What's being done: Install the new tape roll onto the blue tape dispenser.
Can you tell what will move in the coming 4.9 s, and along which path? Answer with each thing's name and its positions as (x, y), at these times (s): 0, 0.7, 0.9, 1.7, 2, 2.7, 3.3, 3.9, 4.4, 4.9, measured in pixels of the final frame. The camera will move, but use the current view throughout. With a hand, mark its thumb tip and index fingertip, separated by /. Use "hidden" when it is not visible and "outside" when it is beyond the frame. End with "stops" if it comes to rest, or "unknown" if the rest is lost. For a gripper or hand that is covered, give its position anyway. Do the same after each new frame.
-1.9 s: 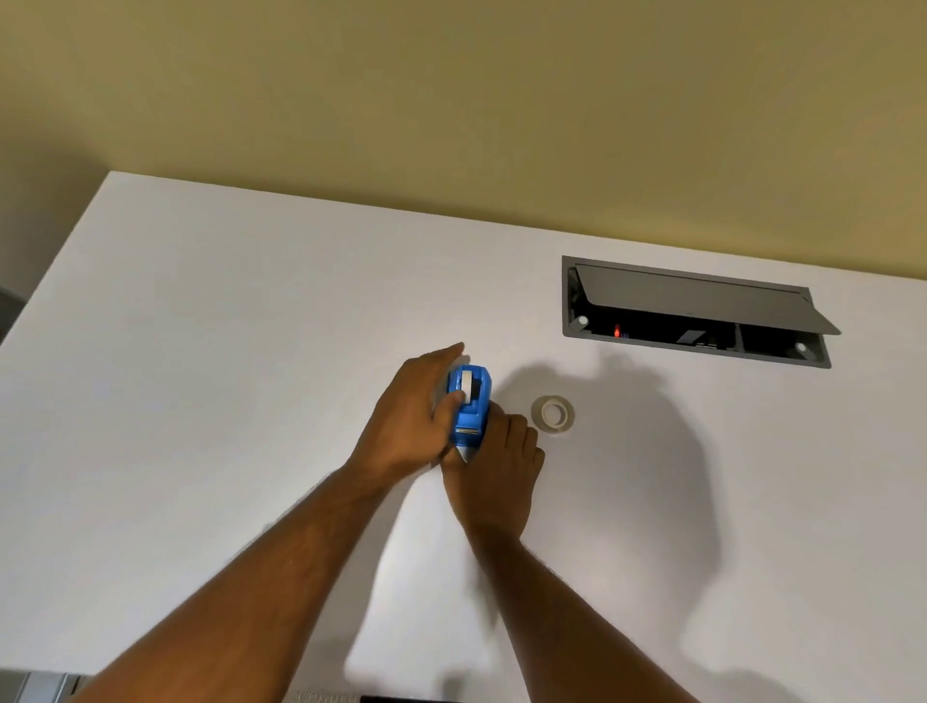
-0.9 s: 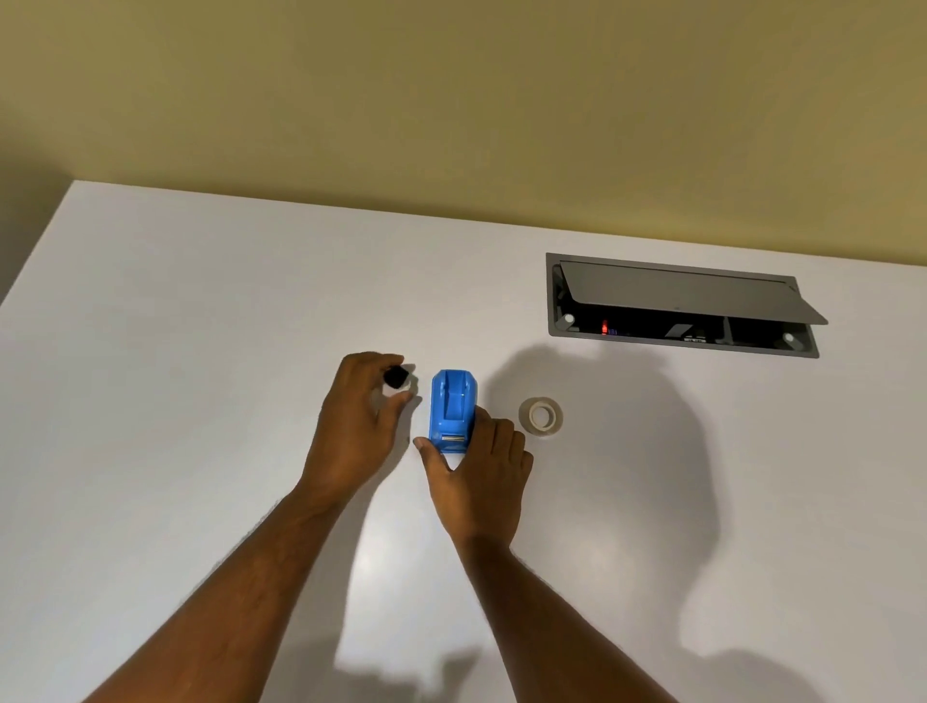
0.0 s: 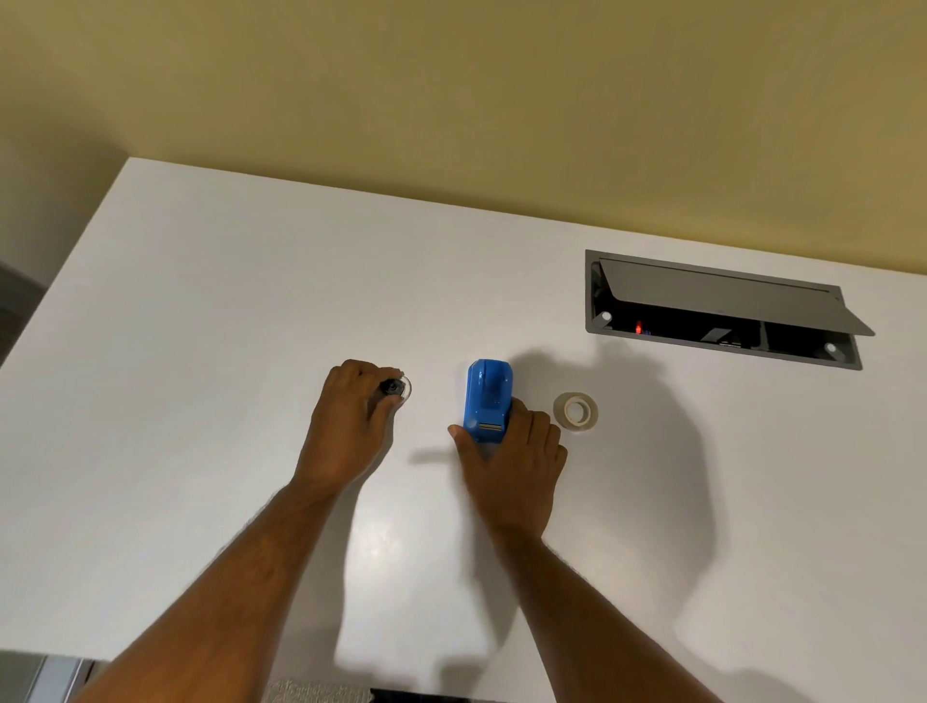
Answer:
black plastic spindle: (390, 386) (382, 383) (382, 376) (415, 395) (434, 390) (516, 381) hidden hidden (521, 388) hidden
new tape roll: (575, 410) (575, 410) (575, 410) (576, 412) (576, 412) (532, 391) (516, 398) (507, 397) (512, 386) (497, 374)
left hand: (391, 398)/(399, 380) (388, 391)/(393, 383) (386, 385)/(393, 370) (428, 401)/(424, 372) (445, 396)/(442, 378) (512, 386)/(517, 362) (494, 400)/(513, 377) (490, 405)/(497, 386) (476, 384)/(485, 374) (478, 392)/(480, 364)
right hand: (460, 426)/(509, 407) (459, 427)/(509, 408) (458, 426)/(508, 408) (553, 427)/(607, 400) (559, 426)/(582, 409) (516, 409)/(535, 361) (508, 421)/(512, 367) (499, 429)/(504, 380) (503, 407)/(510, 357) (487, 387)/(496, 350)

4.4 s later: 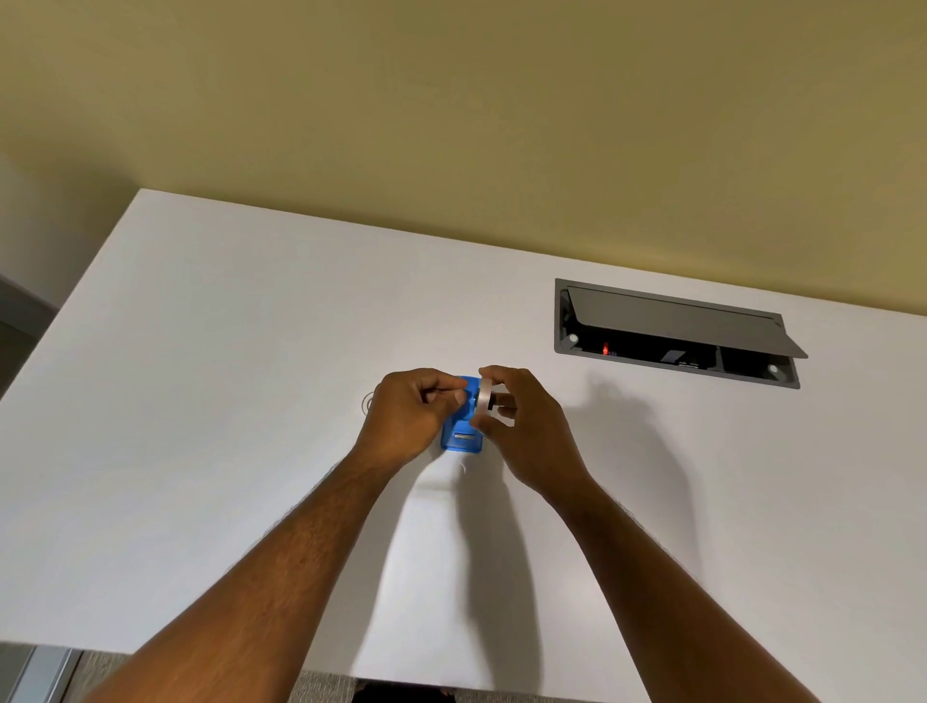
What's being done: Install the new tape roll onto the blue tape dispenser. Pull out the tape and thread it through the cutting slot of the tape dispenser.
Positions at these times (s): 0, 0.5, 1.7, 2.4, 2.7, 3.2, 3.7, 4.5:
new tape roll: (484, 399) (472, 388) stops
left hand: (452, 396)/(460, 388) (455, 404)/(458, 380) (450, 406)/(448, 374) (463, 402)/(464, 374) stops
right hand: (475, 417)/(482, 373) (463, 399)/(471, 367) (494, 400)/(474, 380) (489, 398)/(471, 379) (492, 411)/(471, 386) stops

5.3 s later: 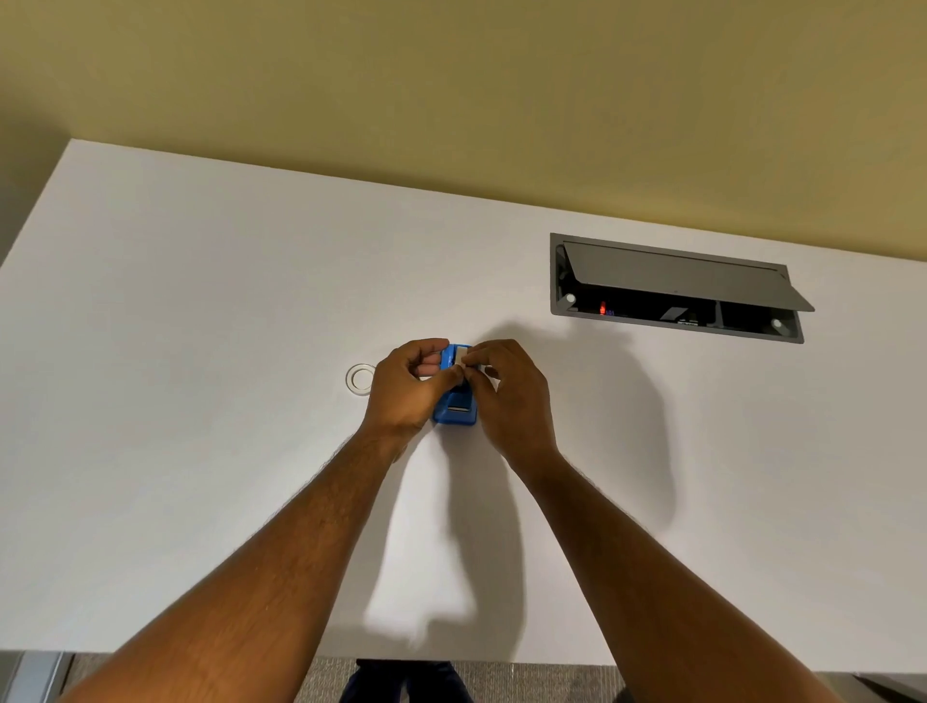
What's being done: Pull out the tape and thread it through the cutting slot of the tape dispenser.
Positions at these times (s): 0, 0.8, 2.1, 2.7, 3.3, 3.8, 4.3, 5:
left hand: (458, 368)/(446, 341) (454, 362)/(459, 339) (440, 377)/(455, 339) stops
right hand: (471, 366)/(470, 364) (478, 355)/(474, 355) (475, 378)/(466, 385) (465, 421)/(460, 416) (457, 422)/(461, 426) (456, 426)/(451, 431) (458, 417)/(453, 430) (456, 414)/(484, 424)

